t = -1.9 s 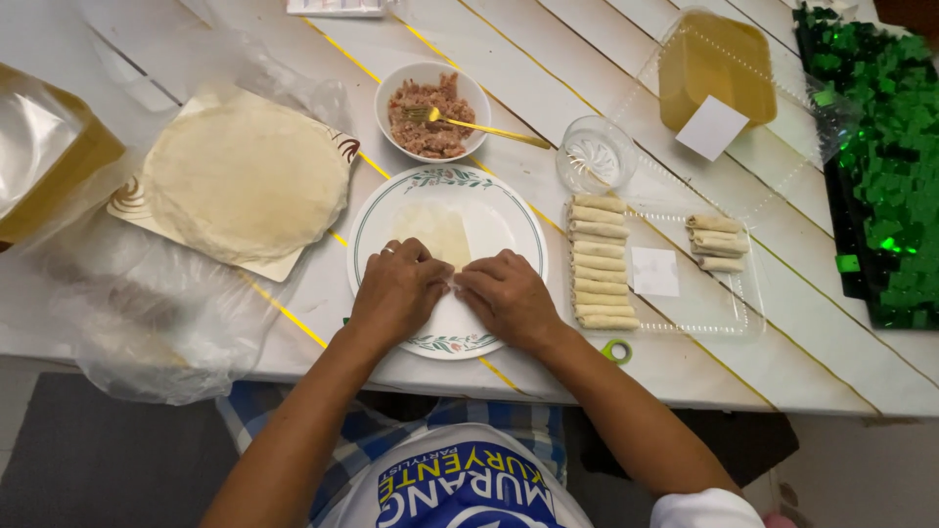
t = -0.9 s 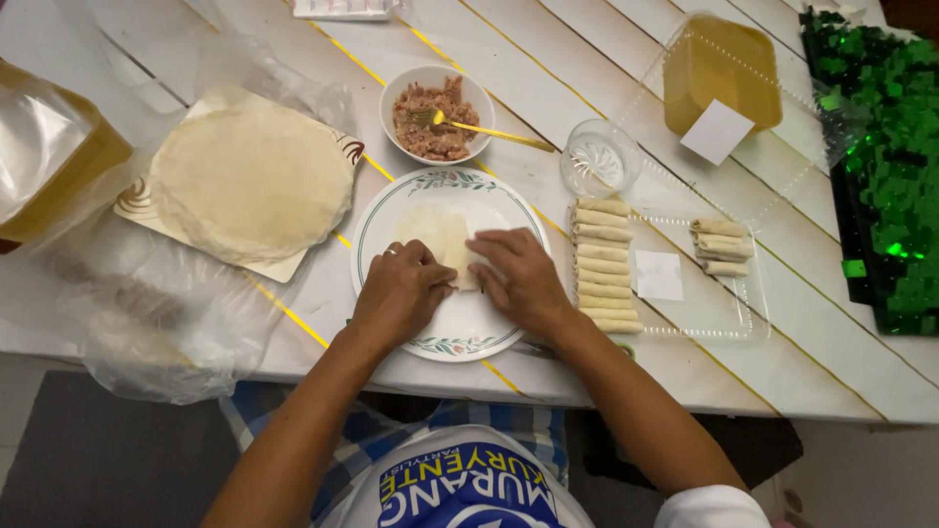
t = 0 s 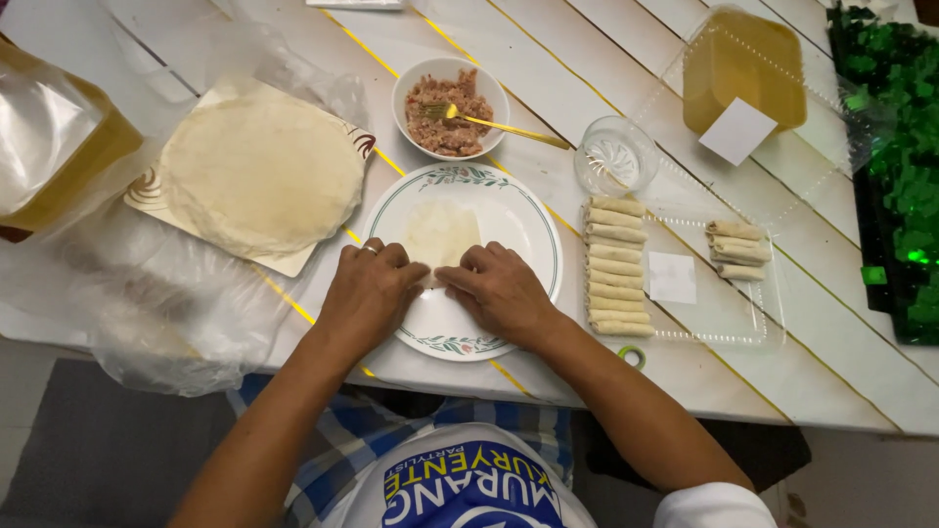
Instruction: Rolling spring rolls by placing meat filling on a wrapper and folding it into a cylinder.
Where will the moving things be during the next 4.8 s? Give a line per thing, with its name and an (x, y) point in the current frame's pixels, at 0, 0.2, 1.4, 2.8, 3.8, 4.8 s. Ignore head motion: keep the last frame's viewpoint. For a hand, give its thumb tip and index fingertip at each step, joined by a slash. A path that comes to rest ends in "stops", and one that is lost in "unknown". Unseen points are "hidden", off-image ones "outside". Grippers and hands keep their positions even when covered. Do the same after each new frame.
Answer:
spring roll wrapper with meat filling: (442, 245) (440, 244) (448, 241) (457, 252) stops
left hand: (416, 287)/(421, 276) (415, 282)/(417, 281) (437, 287)/(444, 284) (409, 273)/(419, 249) (459, 312)/(459, 272) (466, 313)/(457, 267)
right hand: (448, 284)/(439, 273) (449, 283)/(440, 272) (458, 298)/(446, 253) (458, 247)/(455, 225) (466, 250)/(461, 222) (467, 254)/(447, 238)

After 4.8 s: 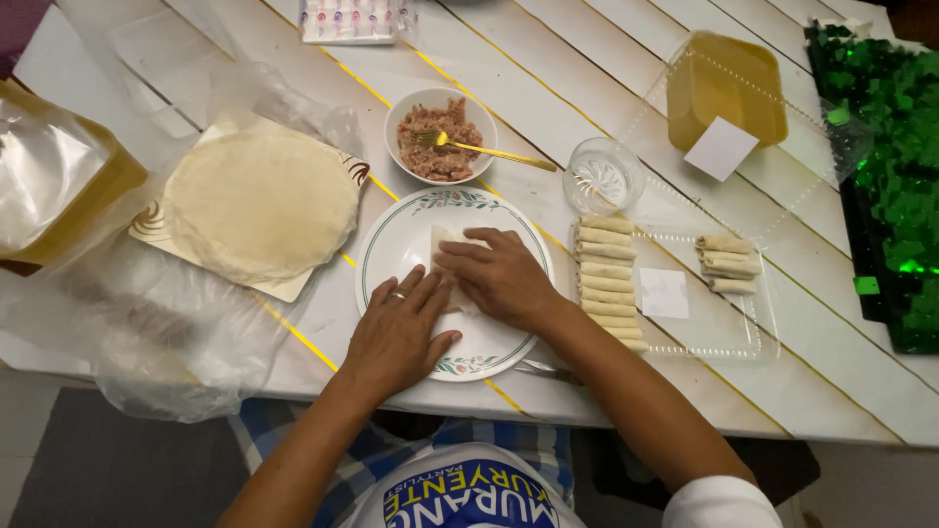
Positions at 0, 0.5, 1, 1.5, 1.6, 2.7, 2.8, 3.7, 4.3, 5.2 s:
left hand: (458, 333)/(450, 288) (458, 333)/(449, 286) (465, 343)/(466, 303) (471, 343)/(460, 295) (471, 343)/(460, 295) (468, 346)/(461, 294) (467, 346)/(460, 294) (462, 348)/(458, 295) (463, 351)/(452, 303) (461, 351)/(453, 303)
right hand: (458, 275)/(439, 260) (459, 262)/(433, 250) (462, 257)/(436, 250) (513, 248)/(504, 226) (565, 232)/(564, 207) (566, 242)/(568, 205) (512, 277)/(502, 235) (461, 307)/(436, 252) (447, 318)/(421, 271) (486, 328)/(469, 262)

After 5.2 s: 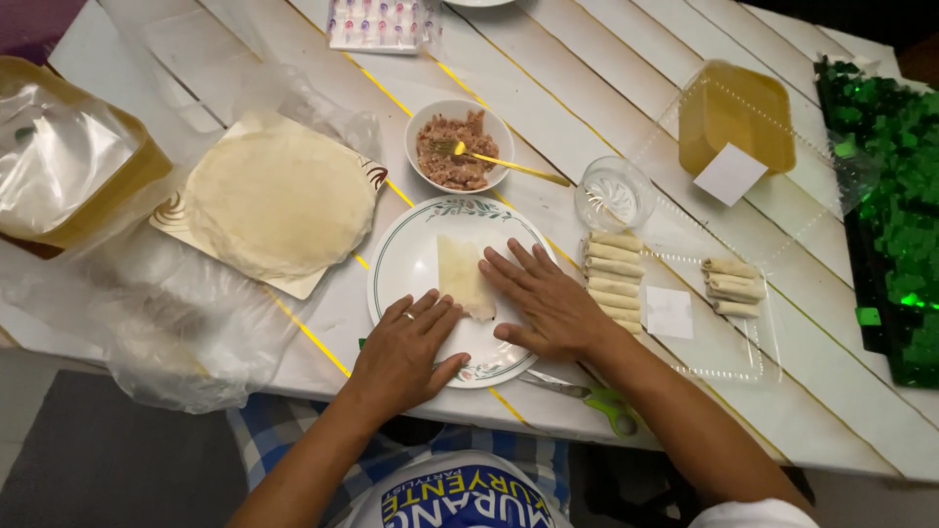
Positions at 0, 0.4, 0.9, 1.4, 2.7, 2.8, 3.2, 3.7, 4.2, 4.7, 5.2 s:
left hand: (468, 357)/(463, 309) (465, 357)/(463, 308) (449, 349)/(452, 295) (445, 349)/(445, 281) (451, 308)/(458, 300) (453, 306)/(458, 301) (451, 299)/(456, 295) (446, 282)/(442, 260) (446, 299)/(450, 295) stops
right hand: (494, 336)/(480, 270) (484, 332)/(475, 300) (472, 319)/(473, 310) (444, 319)/(439, 308) (480, 314)/(480, 302) (480, 311)/(480, 301) (485, 302)/(482, 283) (483, 292)/(485, 281) (501, 275)/(494, 263) (489, 299)/(482, 291) (484, 296)/(482, 290)

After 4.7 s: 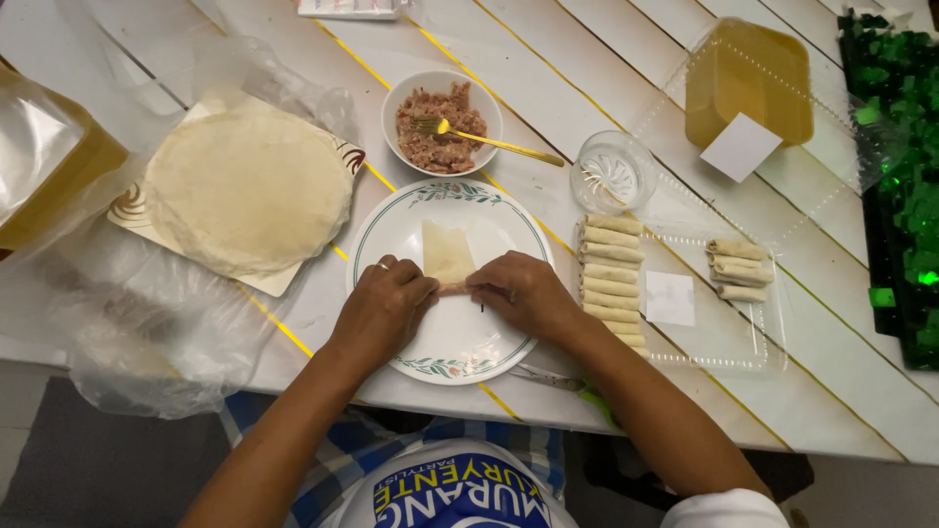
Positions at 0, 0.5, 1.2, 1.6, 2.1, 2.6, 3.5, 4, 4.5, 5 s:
left hand: (428, 295)/(434, 288) (432, 291)/(435, 285) (437, 291)/(443, 282) (421, 302)/(422, 270) (426, 298)/(428, 273) (429, 296)/(425, 271) (430, 289)/(429, 286) (432, 287)/(435, 275) stops
right hand: (476, 293)/(468, 285) (470, 291)/(469, 285) (467, 286)/(468, 280) (468, 286)/(469, 281) (468, 287)/(469, 281) (468, 288)/(467, 283) (467, 291)/(469, 276) (469, 285)/(467, 280) (467, 280)/(465, 272) (490, 267)/(483, 249)

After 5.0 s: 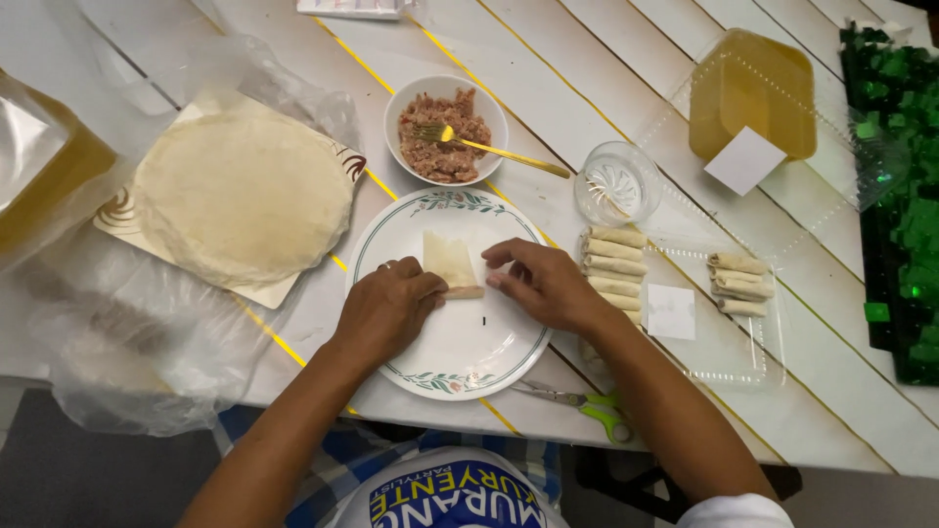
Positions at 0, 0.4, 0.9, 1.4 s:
right hand: (494, 279)/(487, 261) (486, 299)/(482, 277) (479, 299)/(474, 286) (470, 297)/(472, 290)

